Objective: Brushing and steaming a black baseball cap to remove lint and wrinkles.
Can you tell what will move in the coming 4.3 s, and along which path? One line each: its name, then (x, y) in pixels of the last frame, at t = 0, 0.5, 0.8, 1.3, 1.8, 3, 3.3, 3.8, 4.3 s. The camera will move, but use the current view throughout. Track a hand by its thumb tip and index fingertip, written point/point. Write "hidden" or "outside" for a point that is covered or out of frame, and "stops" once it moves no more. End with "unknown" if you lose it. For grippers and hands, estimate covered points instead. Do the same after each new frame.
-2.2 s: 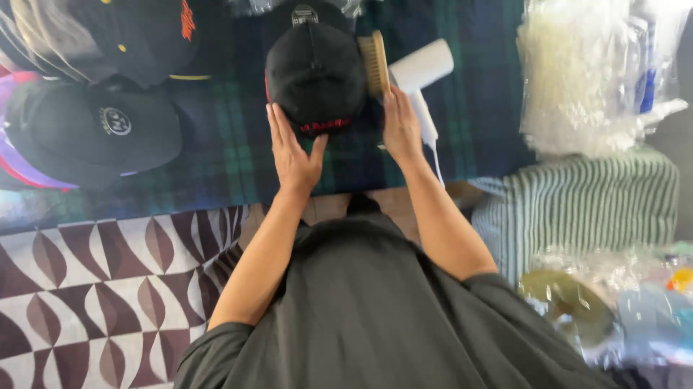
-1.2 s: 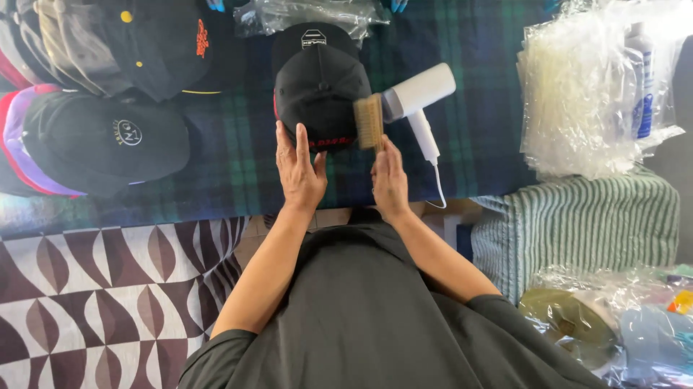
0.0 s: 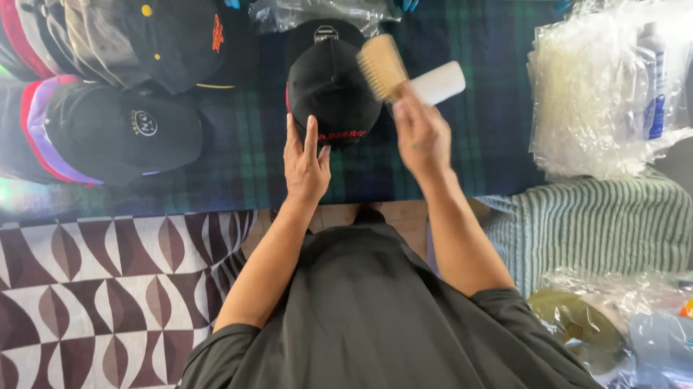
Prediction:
wooden bristle brush: (391, 80) (385, 138) (375, 155) (377, 148) (393, 79) (392, 155) (377, 155) (370, 159) (341, 157)
left hand: (329, 142)/(315, 118) (327, 142)/(315, 117) (326, 142)/(317, 116) (325, 141)/(315, 115) (322, 145)/(313, 118) (273, 127)/(268, 107) (305, 106)/(304, 82) (298, 100)/(302, 83) (294, 80)/(294, 68)
right hand: (399, 108)/(404, 86) (386, 158)/(380, 152) (380, 162)/(369, 164) (380, 159)/(370, 162) (402, 92)/(396, 109) (393, 178)/(400, 169) (387, 168)/(389, 153) (384, 171)/(383, 157) (349, 177)/(352, 166)

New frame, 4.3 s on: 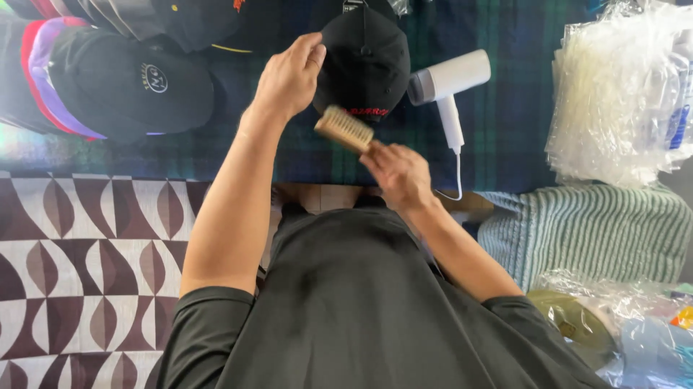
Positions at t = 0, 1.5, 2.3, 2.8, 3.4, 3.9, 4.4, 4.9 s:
wooden bristle brush: (355, 137) (404, 126) (413, 60) (434, 46) (421, 54) (437, 47) (411, 84) (407, 118)
left hand: (320, 47)/(319, 35) (341, 127)/(325, 123) (340, 124)/(320, 120) (321, 118)/(298, 96) (303, 74)/(306, 68) (322, 110)/(301, 87) (324, 124)/(304, 104) (320, 119)/(303, 102)
right hand: (362, 158)/(366, 147) (403, 143)/(390, 147) (423, 74)/(413, 94) (433, 65)/(419, 73) (421, 76)/(406, 88) (432, 79)/(438, 84) (416, 108)/(403, 117) (409, 144)/(393, 151)

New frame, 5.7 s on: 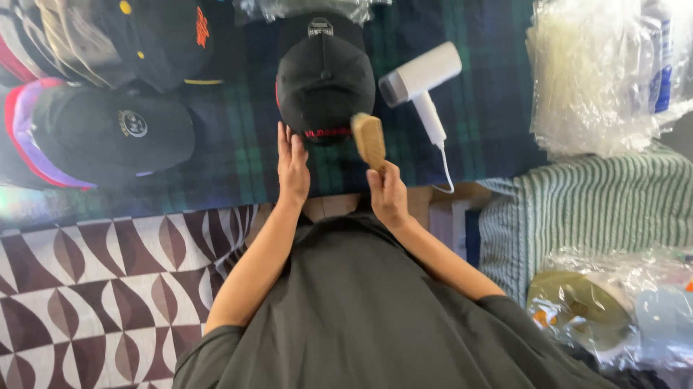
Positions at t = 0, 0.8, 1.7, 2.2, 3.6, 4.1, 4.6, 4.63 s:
wooden bristle brush: (372, 149) (343, 140) (389, 114) (388, 81) (355, 153) (389, 90) (295, 122) (286, 118)
left hand: (296, 140)/(279, 127) (290, 133)/(270, 113) (298, 133)/(276, 113) (300, 136)/(278, 116) (298, 138)/(276, 120) (318, 164)/(319, 150) (286, 139)/(278, 125) (278, 131)/(270, 117)
right hand: (370, 174)/(378, 167) (362, 152)/(365, 135) (393, 134)/(390, 129) (400, 84)/(395, 94) (367, 183)/(366, 171) (383, 120)/(392, 117) (354, 157)/(359, 138) (356, 154)/(360, 136)

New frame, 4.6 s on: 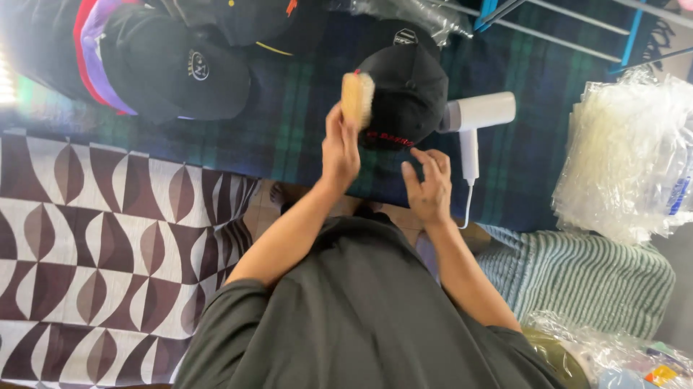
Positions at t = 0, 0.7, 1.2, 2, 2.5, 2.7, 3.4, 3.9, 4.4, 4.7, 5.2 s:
wooden bristle brush: (353, 111) (347, 118) (342, 96) (334, 93) (334, 134) (371, 103) (354, 154) (374, 160) (416, 160) (389, 153) (436, 154)
left hand: (342, 121)/(337, 105) (340, 125)/(333, 105) (335, 104)/(331, 89) (330, 99)/(333, 100) (332, 129)/(331, 125) (354, 120)/(348, 96) (310, 146)/(306, 142) (380, 88)/(383, 69) (382, 78)/(389, 70) (384, 81)/(391, 72) (381, 92)/(386, 69)
right hand: (406, 166)/(416, 151) (431, 144)/(439, 136) (434, 134)/(438, 134) (425, 161)/(429, 160) (429, 164)/(432, 164) (428, 170)/(429, 170) (364, 173)/(367, 164) (389, 176)/(397, 171) (424, 173)/(427, 170) (397, 175)/(404, 176) (427, 174)/(422, 180)

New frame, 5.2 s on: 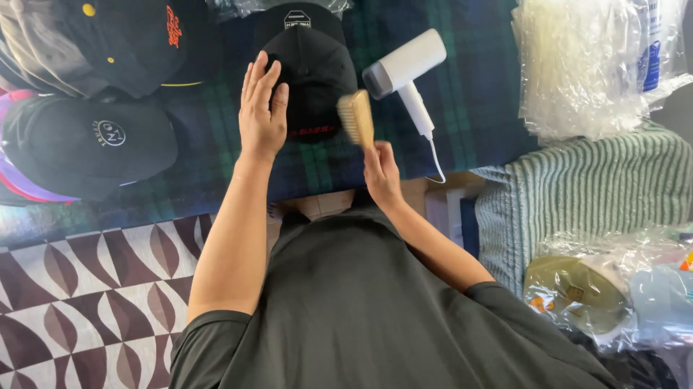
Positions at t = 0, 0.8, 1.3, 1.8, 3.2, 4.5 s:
wooden bristle brush: (361, 130) (369, 107) (279, 161) (236, 130) (195, 168) (195, 168)
white handheld steamer: (406, 68) (406, 68) (406, 68) (406, 68) (409, 111) (258, 23)
left hand: (283, 88)/(278, 64) (274, 93)/(268, 67) (313, 172)/(299, 151) (254, 140)/(220, 121) (348, 181)/(339, 156) (256, 68)/(232, 61)
right hand: (370, 149)/(370, 155) (383, 111)/(374, 126) (307, 188)/(309, 169) (343, 95)/(345, 84) (383, 154)/(408, 121) (321, 62)/(321, 39)

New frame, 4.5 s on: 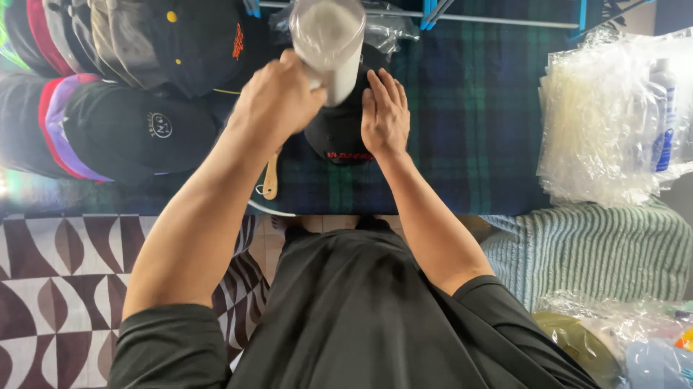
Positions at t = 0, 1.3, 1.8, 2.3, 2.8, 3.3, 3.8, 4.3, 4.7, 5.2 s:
white handheld steamer: (326, 52) (259, 111) (252, 125) (301, 77) (335, 49) (258, 80) (256, 93) (262, 151) (337, 111) (347, 118)
left hand: (321, 90)/(298, 79) (266, 135)/(262, 137) (265, 156)/(254, 148) (299, 114)/(279, 114) (322, 93)/(301, 85) (263, 101)/(258, 111) (262, 119)/(261, 122) (283, 175)/(281, 183) (320, 151)/(302, 149) (326, 163)/(309, 155)

